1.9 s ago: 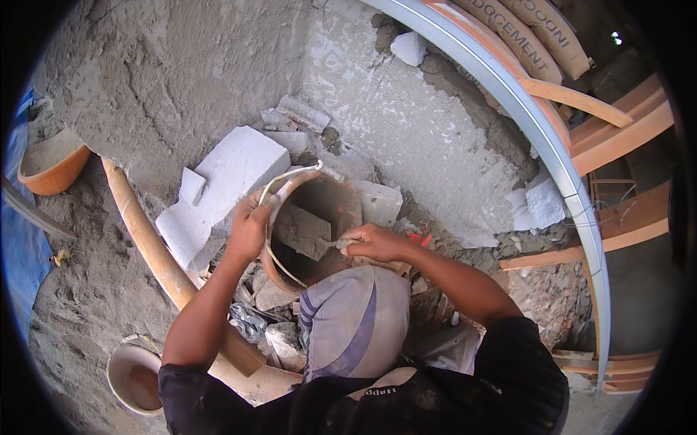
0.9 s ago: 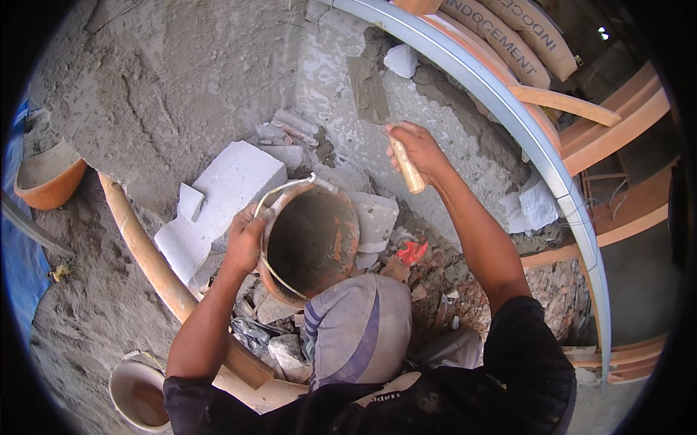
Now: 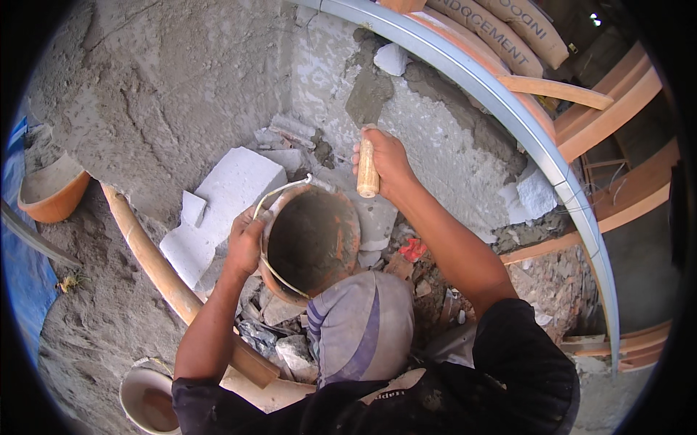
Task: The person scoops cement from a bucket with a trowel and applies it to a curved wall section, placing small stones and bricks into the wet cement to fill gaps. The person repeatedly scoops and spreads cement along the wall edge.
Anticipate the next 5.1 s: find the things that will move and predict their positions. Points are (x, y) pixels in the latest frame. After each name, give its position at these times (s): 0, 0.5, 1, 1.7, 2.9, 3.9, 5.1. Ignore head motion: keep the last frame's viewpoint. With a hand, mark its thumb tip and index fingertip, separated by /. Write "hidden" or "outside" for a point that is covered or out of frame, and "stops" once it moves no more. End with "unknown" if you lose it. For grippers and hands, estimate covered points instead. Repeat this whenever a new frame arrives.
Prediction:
trowel with wooden handle: (365, 122) (393, 93) (363, 239) (375, 243) (532, 434) outside outside
orange cement bucket: (309, 239) (308, 241) (284, 232) (282, 213) (309, 230) stops
left hand: (266, 214)/(276, 217) (262, 214)/(273, 213) (240, 211)/(250, 207) (235, 197)/(221, 205) (586, 231)/(557, 198) (546, 409)/(526, 399) (585, 339)/(576, 317)
right hand: (363, 129)/(359, 137) (398, 98)/(380, 106) (376, 270)/(376, 245) (370, 273)/(375, 260) outside outside outside

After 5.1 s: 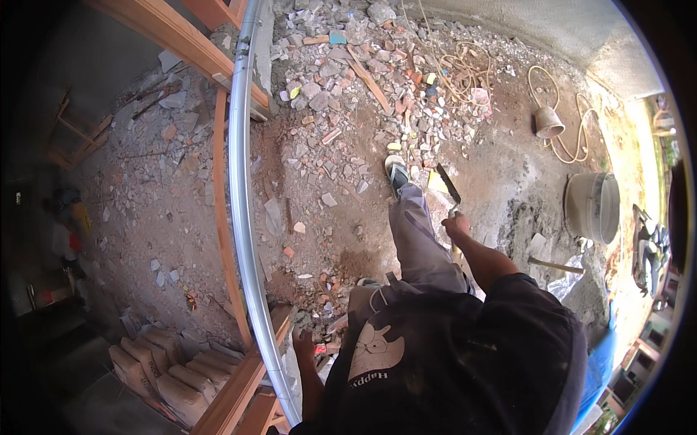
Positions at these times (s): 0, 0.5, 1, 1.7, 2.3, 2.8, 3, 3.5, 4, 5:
trowel with wooden handle: (454, 200) (412, 110) (406, 105) (414, 103) (358, 83) (345, 48) (353, 43) (307, 34) (294, 35) (329, 46)
flat pinkish brick shard: hidden hidden (399, 129) (406, 116) (345, 94) (321, 59) (315, 69) (325, 113) (340, 118) (312, 91)
left hand: (310, 329)/(298, 326) (366, 243)/(364, 247) (363, 238)/(364, 243) (346, 199)/(346, 205) (334, 82)/(340, 89) (312, 51)/(318, 54) (306, 58)/(311, 61) (311, 95)/(316, 101) (325, 101)/(332, 109) (298, 72)/(301, 81)
right hand: (445, 222)/(452, 218) (405, 123)/(414, 124) (398, 116)/(407, 115) (407, 113)/(410, 117) (353, 98)/(357, 96) (341, 62)/(346, 62) (342, 52)/(350, 56) (304, 43)/(309, 41) (295, 44)/(298, 41) (322, 50)/(323, 55)

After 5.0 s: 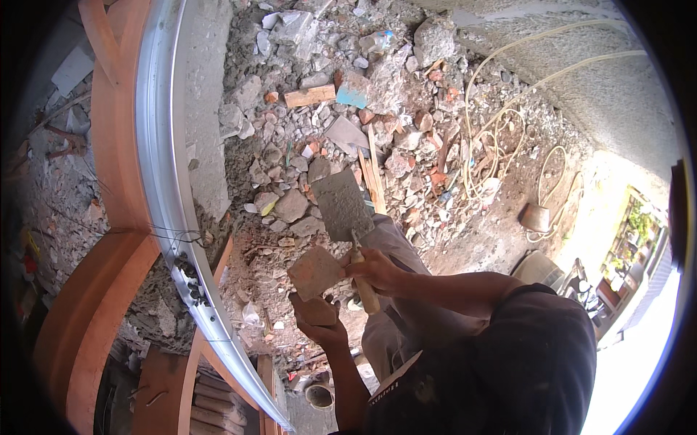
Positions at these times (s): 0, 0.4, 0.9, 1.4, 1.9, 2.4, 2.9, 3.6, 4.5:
trowel with wooden handle: (352, 232) (337, 314) (349, 384) (438, 291) (453, 135) (436, 125) (444, 131) (381, 271) (350, 412)
flat pinkish brick shard: (315, 310) (320, 351) (331, 392) (348, 390) (386, 336) (392, 321) (394, 318) (400, 354) (385, 422)
square dusty brick piece: (316, 272) (315, 348) (338, 406) (353, 397) (394, 327) (397, 306) (400, 304) (391, 363) (380, 429)
small red brick chunk: hidden hidden hidden hidden hidden (429, 137) (434, 142) (391, 289) (364, 411)
left hand: (302, 314)/(299, 296) (298, 371)/(300, 334) (330, 407)/(324, 389) (346, 401)/(339, 387) (387, 335)/(383, 326) (395, 315)/(387, 306) (397, 313)/(384, 302) (394, 365)/(385, 345) (386, 426)/(372, 412)
right hand: (343, 272)/(341, 266) (338, 351)/(337, 340) (354, 406)/(353, 397) (422, 307)/(420, 303) (442, 151)/(448, 146) (431, 141)/(433, 133) (440, 144)/(441, 143) (401, 287)/(393, 277) (361, 414)/(360, 409)

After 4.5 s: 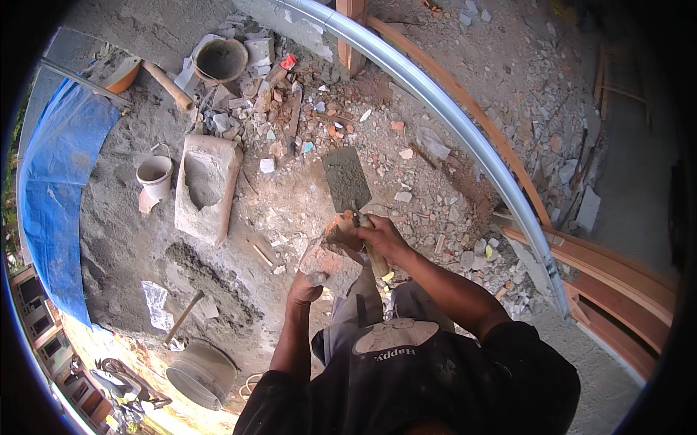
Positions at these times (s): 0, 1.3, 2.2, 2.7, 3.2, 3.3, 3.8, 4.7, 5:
trowel with wooden handle: (353, 204) (458, 281) (338, 171) (303, 90) (261, 57) (259, 53) (283, 55) (310, 73) (308, 85)
flat pinkish brick shard: (323, 273) (254, 267) (171, 164) hidden hidden hidden (258, 63) (308, 54) (308, 54)
square dusty brick piece: (329, 265) (245, 263) (180, 175) (208, 95) (225, 92) (226, 94) (268, 83) (320, 79) (320, 79)
small red brick chunk: (343, 231) (274, 249) (187, 149) hidden hidden hidden (262, 53) (295, 64) (295, 64)
left hand: (324, 276)/(328, 241) (229, 287)/(243, 249) (142, 167)/(164, 150) (166, 89)/(185, 78) (187, 67)/(205, 65) (190, 64)/(209, 64) (248, 57)/(258, 59) (260, 29)/(261, 24) (247, 32)/(251, 33)
right hand: (356, 231)/(353, 228) (448, 281)/(453, 279) (361, 198)/(367, 202) (339, 132)/(342, 131) (307, 120)/(312, 118) (299, 119)/(305, 116) (304, 100)/(316, 97) (334, 106)/(341, 99) (332, 116)/(339, 111)

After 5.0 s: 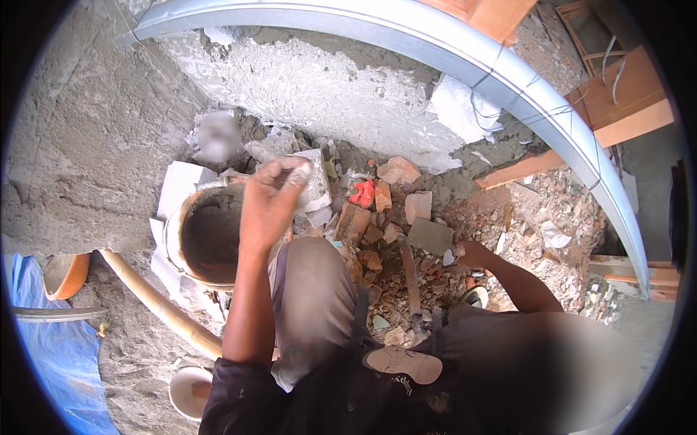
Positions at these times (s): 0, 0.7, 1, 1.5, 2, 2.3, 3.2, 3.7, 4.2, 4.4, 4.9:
trowel with wooden handle: (446, 246) (469, 242) (456, 251) (456, 251) (456, 251) (471, 244) (231, 219) (251, 243) (252, 250) (258, 246) (278, 233)
square dusty brick piece: (418, 207) (418, 207) (418, 207) (421, 216) (324, 245) (317, 244) (268, 277) (269, 271) (265, 279) (269, 272) (268, 242)
left hand: (308, 171)/(310, 166) (301, 219)/(309, 216) (308, 244)/(317, 241) (313, 257)/(325, 254) (310, 246)/(316, 227) (305, 246)/(311, 228) (264, 287)/(250, 270) (261, 282)/(249, 266) (253, 285)/(247, 269) (255, 282)/(248, 265) (249, 255)/(249, 240)
right hand: (458, 263)/(457, 247) (474, 253)/(480, 249) (440, 227)/(453, 209) (417, 216)/(434, 207) (423, 236)/(441, 211) (475, 258)/(479, 252) (272, 211)/(267, 199) (285, 233)/(288, 231) (276, 246)/(283, 242) (285, 240)/(285, 241) (330, 240)/(326, 223)

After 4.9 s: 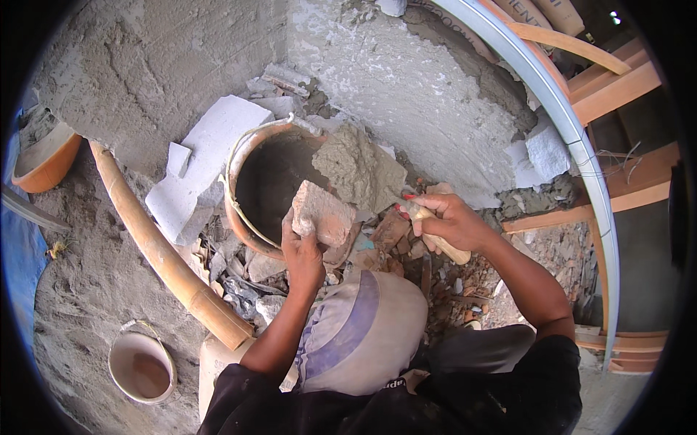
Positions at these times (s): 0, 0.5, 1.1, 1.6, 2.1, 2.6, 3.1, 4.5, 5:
trowel with wooden handle: (392, 196) (387, 191) (387, 210) (338, 212) (311, 204) stops
square dusty brick piece: (323, 214) (325, 200) (323, 200) (312, 191) (422, 75) (449, 47) (449, 37) (432, 14) (428, 13)
left hand: (306, 219)/(303, 205) (307, 195)/(309, 180) (287, 197)/(313, 179) (278, 185)/(301, 162) (414, 57)/(410, 63) (436, 34)/(425, 37) (441, 31)/(423, 24) (431, 25)/(417, 17) (430, 23)/(415, 17)
right hand: (416, 225)/(406, 211) (408, 237)/(408, 207) (422, 210)/(399, 221) (355, 227)/(357, 219) (441, 125)/(461, 103) (463, 67)/(469, 53) (457, 45)/(464, 41) (444, 22)/(456, 15) (441, 24)/(458, 14)

